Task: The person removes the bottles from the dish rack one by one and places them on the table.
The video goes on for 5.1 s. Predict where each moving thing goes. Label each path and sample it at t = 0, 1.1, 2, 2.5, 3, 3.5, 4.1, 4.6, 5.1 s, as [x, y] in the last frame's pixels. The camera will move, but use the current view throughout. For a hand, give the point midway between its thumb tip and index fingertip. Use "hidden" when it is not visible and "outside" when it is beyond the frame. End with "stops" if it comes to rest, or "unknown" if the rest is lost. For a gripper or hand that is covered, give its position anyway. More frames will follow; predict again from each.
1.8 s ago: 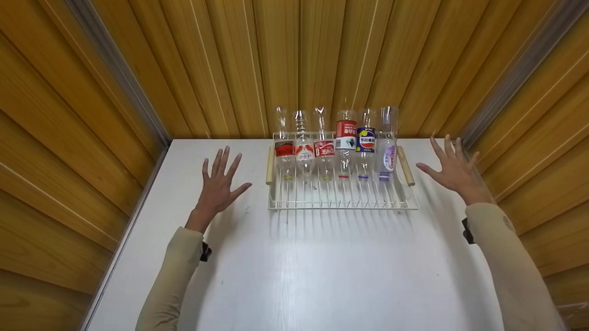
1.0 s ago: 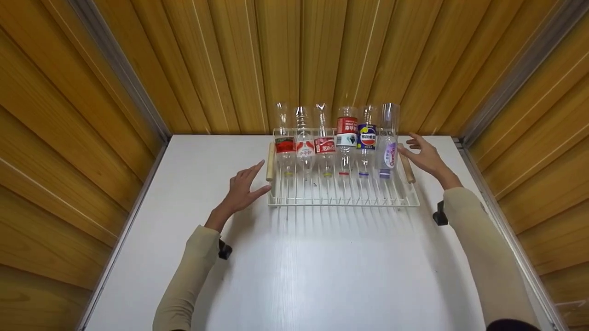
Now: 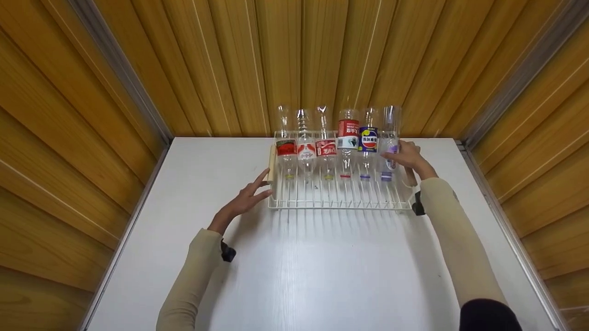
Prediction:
clear bottle with purple label: [390, 145] [392, 136] [384, 130] [353, 136] [342, 162] [335, 169] [325, 179] [324, 186] [320, 180]
left hand: [275, 182] [276, 182] [274, 181] [275, 181] [275, 182] [281, 172] [303, 183] [308, 189] [302, 184]
right hand: [392, 150] [397, 143] [389, 135] [367, 147] [356, 166] [347, 175] [339, 183] [337, 186] [343, 182]

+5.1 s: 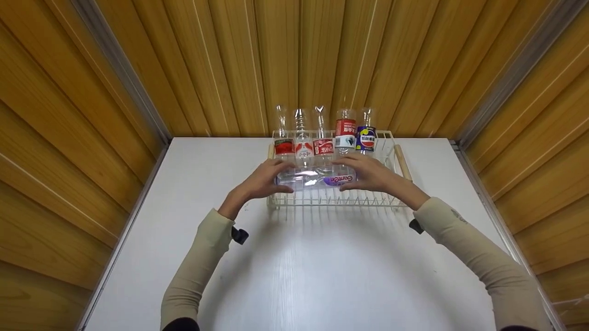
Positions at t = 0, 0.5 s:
clear bottle with purple label: [318, 179] [297, 164]
left hand: [300, 183] [279, 173]
right hand: [340, 181] [359, 164]

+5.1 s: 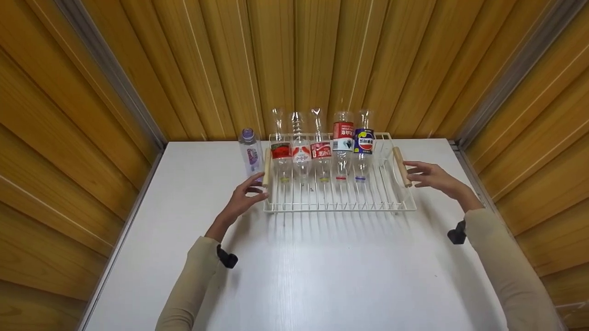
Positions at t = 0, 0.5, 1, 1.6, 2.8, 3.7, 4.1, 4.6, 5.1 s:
clear Pepsi bottle with blue label: [364, 145] [364, 145] [364, 145] [364, 145] [365, 137] [368, 115] [344, 132] [329, 164] [325, 172]
right hand: [410, 172] [412, 158] [387, 154] [374, 159] [375, 154] [391, 129] [376, 140] [363, 157] [358, 163]

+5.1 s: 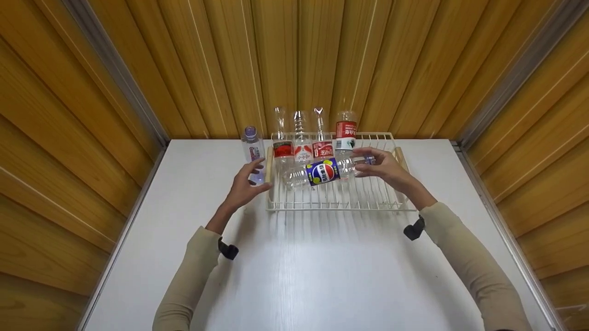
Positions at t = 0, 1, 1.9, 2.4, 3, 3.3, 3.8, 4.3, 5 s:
clear Pepsi bottle with blue label: [327, 171] [319, 180] [296, 162] [256, 143] [220, 150] [220, 156] [228, 159] [234, 162] [235, 160]
left hand: [274, 175] [302, 190] [281, 177] [251, 169] [233, 171] [233, 176] [237, 176] [242, 179] [242, 177]
right hand: [360, 163] [353, 171] [386, 160] [409, 162] [411, 169] [410, 171] stops

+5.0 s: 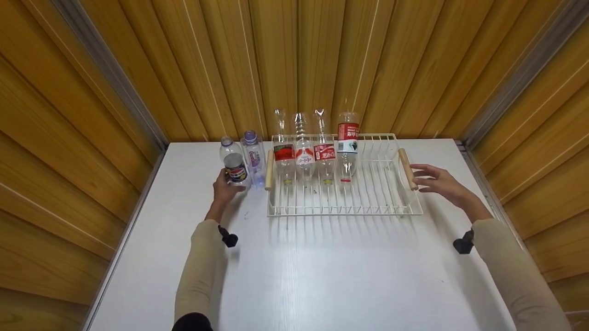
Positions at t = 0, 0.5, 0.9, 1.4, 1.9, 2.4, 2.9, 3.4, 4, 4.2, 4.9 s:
left hand: [243, 181] [225, 190] [235, 202] [259, 189] [274, 181] stops
right hand: [417, 176] [419, 180] [418, 181] [418, 182] [418, 182] [421, 175] [395, 162] [364, 159] [355, 159] [355, 159] [365, 156]

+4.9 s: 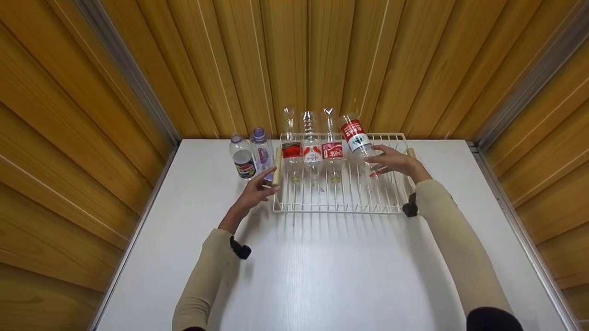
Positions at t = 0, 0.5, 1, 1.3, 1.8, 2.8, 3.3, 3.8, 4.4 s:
water bottle with red and white label: [359, 143] [369, 136] [355, 145] [343, 168] [342, 176] [334, 188] [328, 197] [317, 194] [282, 181]
left hand: [282, 181] [282, 181] [282, 180] [283, 181] [281, 181] [308, 195] [315, 205] [306, 200] [271, 192]
right hand: [373, 155] [390, 148] [385, 151] [376, 162] [373, 168] [366, 181] [359, 189] [369, 183] [411, 169]

